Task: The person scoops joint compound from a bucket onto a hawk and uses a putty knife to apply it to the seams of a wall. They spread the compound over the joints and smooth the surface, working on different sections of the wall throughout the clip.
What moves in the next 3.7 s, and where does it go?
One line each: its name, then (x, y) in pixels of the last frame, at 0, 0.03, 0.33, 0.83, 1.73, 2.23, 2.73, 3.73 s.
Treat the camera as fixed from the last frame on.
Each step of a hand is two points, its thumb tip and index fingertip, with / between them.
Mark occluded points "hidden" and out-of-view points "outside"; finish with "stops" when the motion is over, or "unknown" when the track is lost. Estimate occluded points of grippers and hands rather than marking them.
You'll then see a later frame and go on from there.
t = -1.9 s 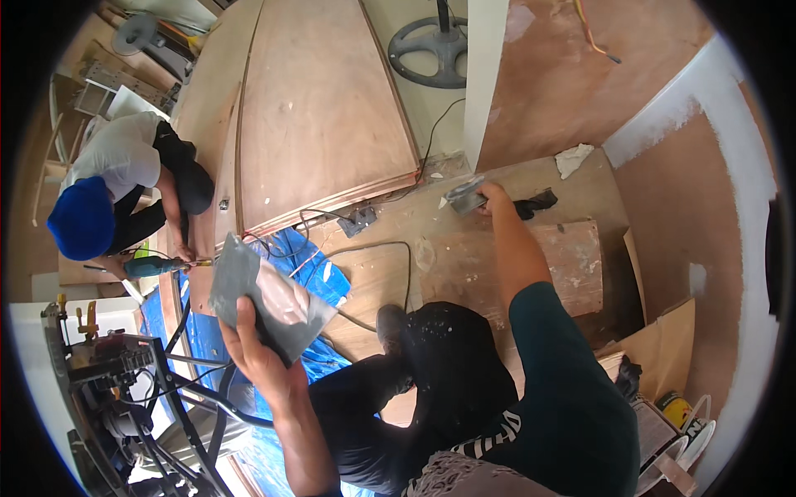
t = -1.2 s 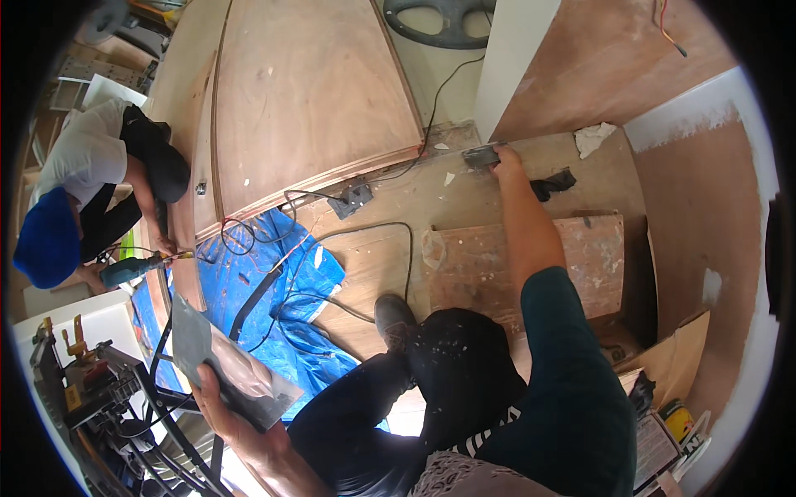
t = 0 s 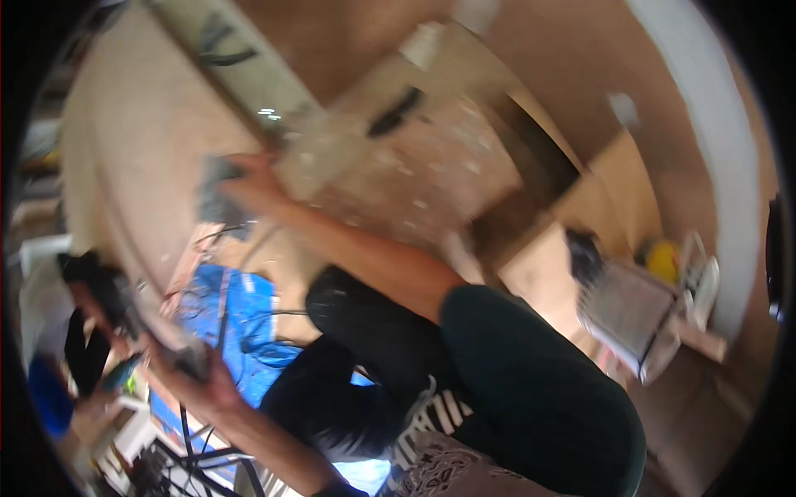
metal plate with pink compound: (149, 326) (148, 318) (173, 314) (308, 244) (189, 307) (191, 379) (185, 305) (177, 296)
gray metal putty scraper: (221, 189) (208, 195) (157, 314) (307, 128) (158, 215) (155, 307) (150, 240) (141, 254)
black rag: (582, 257) (582, 257) (582, 257) (582, 257) (362, 95) (358, 82) (352, 64) (253, 91)
black rag: (394, 113) (394, 113) (394, 113) (394, 113) (394, 113) (417, 134) (327, 112) (272, 126)
left hand: (149, 339)/(155, 318) (146, 341)/(150, 320) (151, 289)/(157, 272) (257, 232)/(274, 205) (155, 321)/(159, 293) (163, 372)/(163, 352) (160, 313)/(166, 284) (159, 306)/(160, 286)
right hand: (249, 179)/(245, 164) (218, 186)/(214, 173) (205, 295)/(165, 293) (326, 168)/(326, 127) (371, 83)/(368, 76) (412, 116)/(414, 113) (347, 60)/(325, 71) (292, 60)/(259, 88)

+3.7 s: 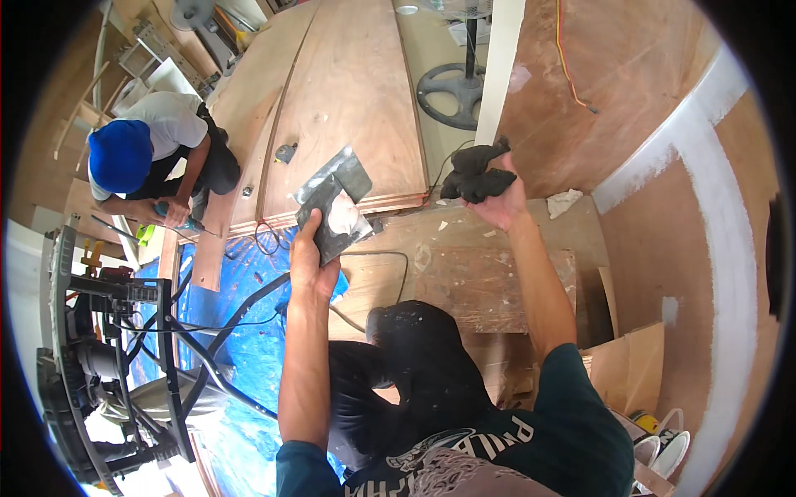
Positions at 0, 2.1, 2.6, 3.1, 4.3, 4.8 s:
metal plate with pink compound: (333, 219) (296, 251) (304, 251) (306, 252) (331, 217) (327, 226)
gray metal putty scraper: (338, 173) (286, 238) (291, 240) (291, 243) (312, 200) (307, 209)
black rag: (478, 158) (328, 49) hidden hidden hidden hidden
black rag: (476, 185) (356, 24) hidden hidden hidden hidden
left hand: (317, 210)/(326, 202) (281, 258)/(286, 250) (289, 258)/(294, 250) (292, 254)/(296, 247) (308, 226)/(316, 215) (299, 231)/(314, 219)
right hand: (503, 158)/(477, 158) (392, 22)/(397, 1) unknown

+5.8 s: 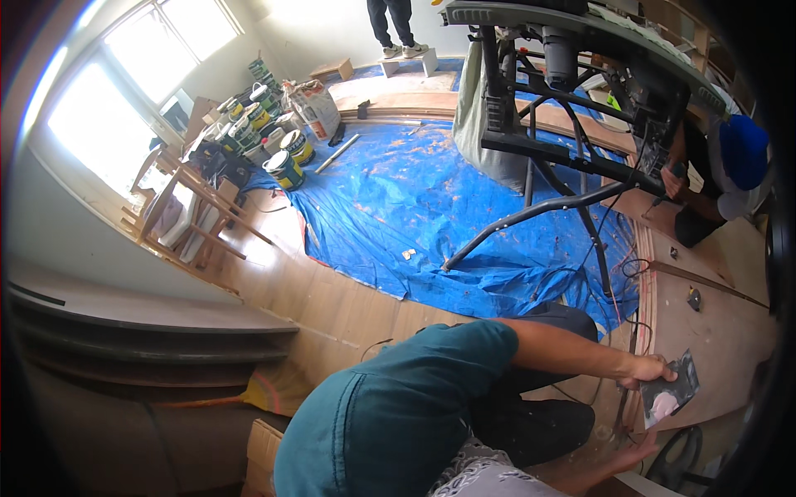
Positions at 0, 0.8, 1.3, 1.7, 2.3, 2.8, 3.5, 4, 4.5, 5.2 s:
metal plate with pink compound: (665, 394) (658, 365) (654, 361) (657, 350) (656, 394) (683, 433) (683, 435) (690, 430) (697, 436) (710, 386)
gray metal putty scraper: (687, 375) (642, 450) (627, 447) (624, 454) (639, 472) (650, 492) outside outside (672, 493) outside
left hand: (673, 375)/(673, 382) (673, 343)/(676, 356) (672, 339)/(670, 355) (676, 326)/(674, 349) (672, 379)/(667, 391) (705, 415)/(696, 426) (710, 419)/(696, 428) (709, 411)/(700, 423) (713, 415)/(714, 414) (721, 362)/(725, 357)
right hand: (656, 443)/(657, 430) (644, 456)/(647, 453) (630, 453)/(634, 446) (627, 466)/(630, 455) (636, 473)/(642, 471) (643, 494)/(653, 491) outside/(665, 496) outside outside/(673, 494) outside

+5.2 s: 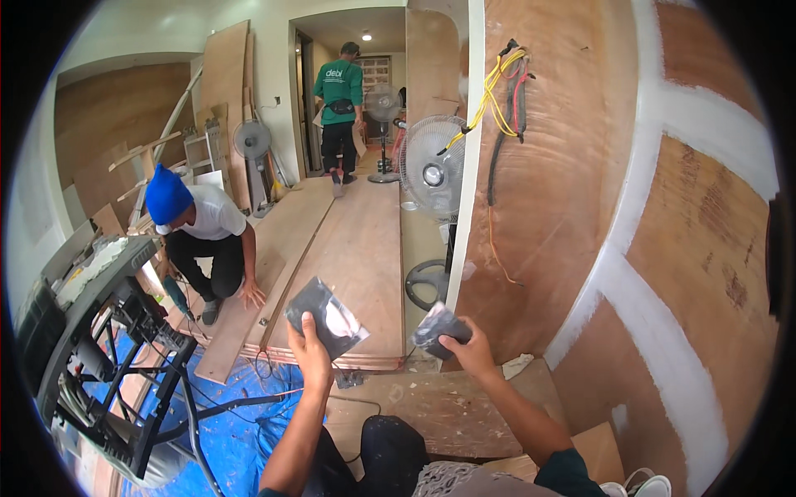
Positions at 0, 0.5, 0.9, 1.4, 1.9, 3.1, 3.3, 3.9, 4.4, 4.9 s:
metal plate with pink compound: (327, 319) (342, 287) (313, 288) (231, 203) (273, 219) (307, 218) (309, 215) (303, 177) (349, 123) (366, 57)
gray metal putty scraper: (440, 331) (457, 216) outside outside outside outside outside (420, 37) (443, 119) (521, 47)
left hand: (305, 314)/(307, 305) (321, 274)/(337, 277) (294, 270)/(312, 277) (222, 186)/(243, 196) (249, 199)/(277, 207) (277, 200)/(308, 206) (277, 196)/(307, 203) (277, 158)/(304, 167) (322, 97)/(346, 123) (354, 34)/(372, 66)
right hand: (442, 342)/(443, 326) (467, 208)/(463, 198) outside outside outside outside outside (423, 41)/(412, 33) (479, 160)/(425, 102) (541, 64)/(515, 33)

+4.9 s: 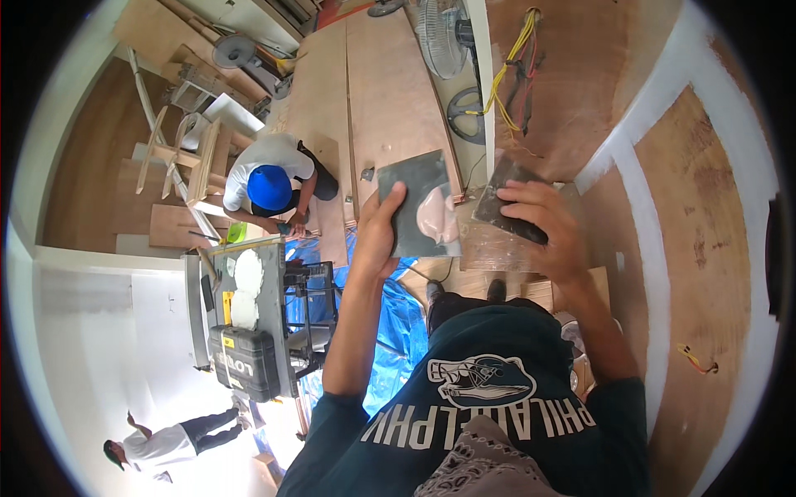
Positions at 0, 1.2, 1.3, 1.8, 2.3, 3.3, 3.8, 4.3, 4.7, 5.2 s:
metal plate with pink compound: (419, 205) (544, 110) (586, 118) (602, 114) (602, 115) (601, 118) (599, 118) (568, 114) (455, 165) (479, 143)
gray metal putty scraper: (512, 199) (449, 152) (475, 136) (505, 73) (504, 66) (514, 85) (514, 74) (461, 141) (512, 216) (517, 176)
bundle of yellow, red and black wires: (517, 75) (525, 54) (551, 57) (557, 54) (560, 55) (559, 56) (557, 54) (537, 51) (523, 63) (523, 63)
left hand: (400, 184)/(417, 181) (541, 91)/(542, 92) (583, 99)/(586, 97) (600, 92)/(603, 91) (598, 91)/(597, 85) (598, 96)/(598, 94) (595, 95)/(597, 97) (567, 93)/(564, 85) (446, 141)/(458, 144) (472, 125)/(489, 121)
right hand: (518, 224)/(507, 208) (463, 168)/(468, 165) (475, 143)/(485, 141) (499, 82)/(510, 71) (497, 73)/(508, 62) (507, 95)/(517, 84) (507, 85)/(517, 73) (457, 140)/(463, 134) (520, 229)/(530, 220) (526, 205)/(504, 151)

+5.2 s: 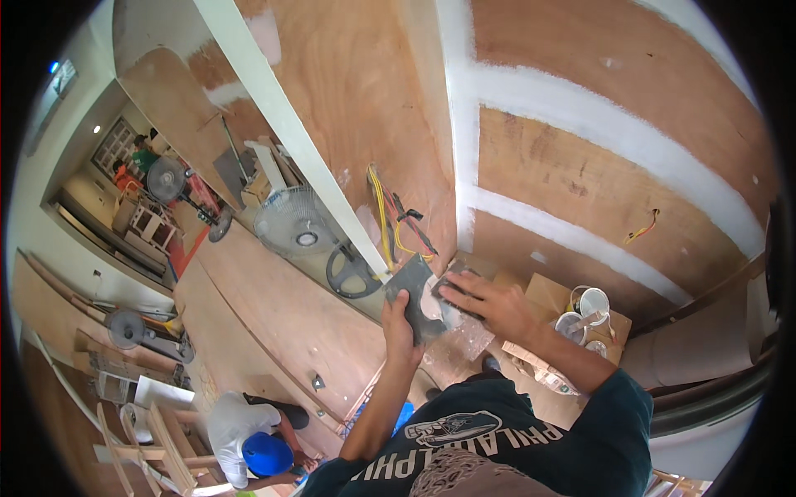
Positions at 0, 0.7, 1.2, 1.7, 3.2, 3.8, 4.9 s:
metal plate with pink compound: (417, 299) (442, 291) (415, 288) (406, 309) (306, 377) (335, 352) (445, 329)
gray metal putty scraper: (463, 298) (482, 293) (478, 273) (461, 233) hidden (389, 19) (554, 258)
left hand: (403, 293)/(408, 279) (426, 281)/(428, 272) (402, 292)/(413, 287) (390, 307)/(401, 302) (305, 390)/(313, 375) (314, 359)/(325, 344) (426, 324)/(435, 314)
right hand: (481, 307)/(445, 292) (491, 295)/(482, 295) (485, 274)/(480, 275) (472, 239)/(467, 228) unknown

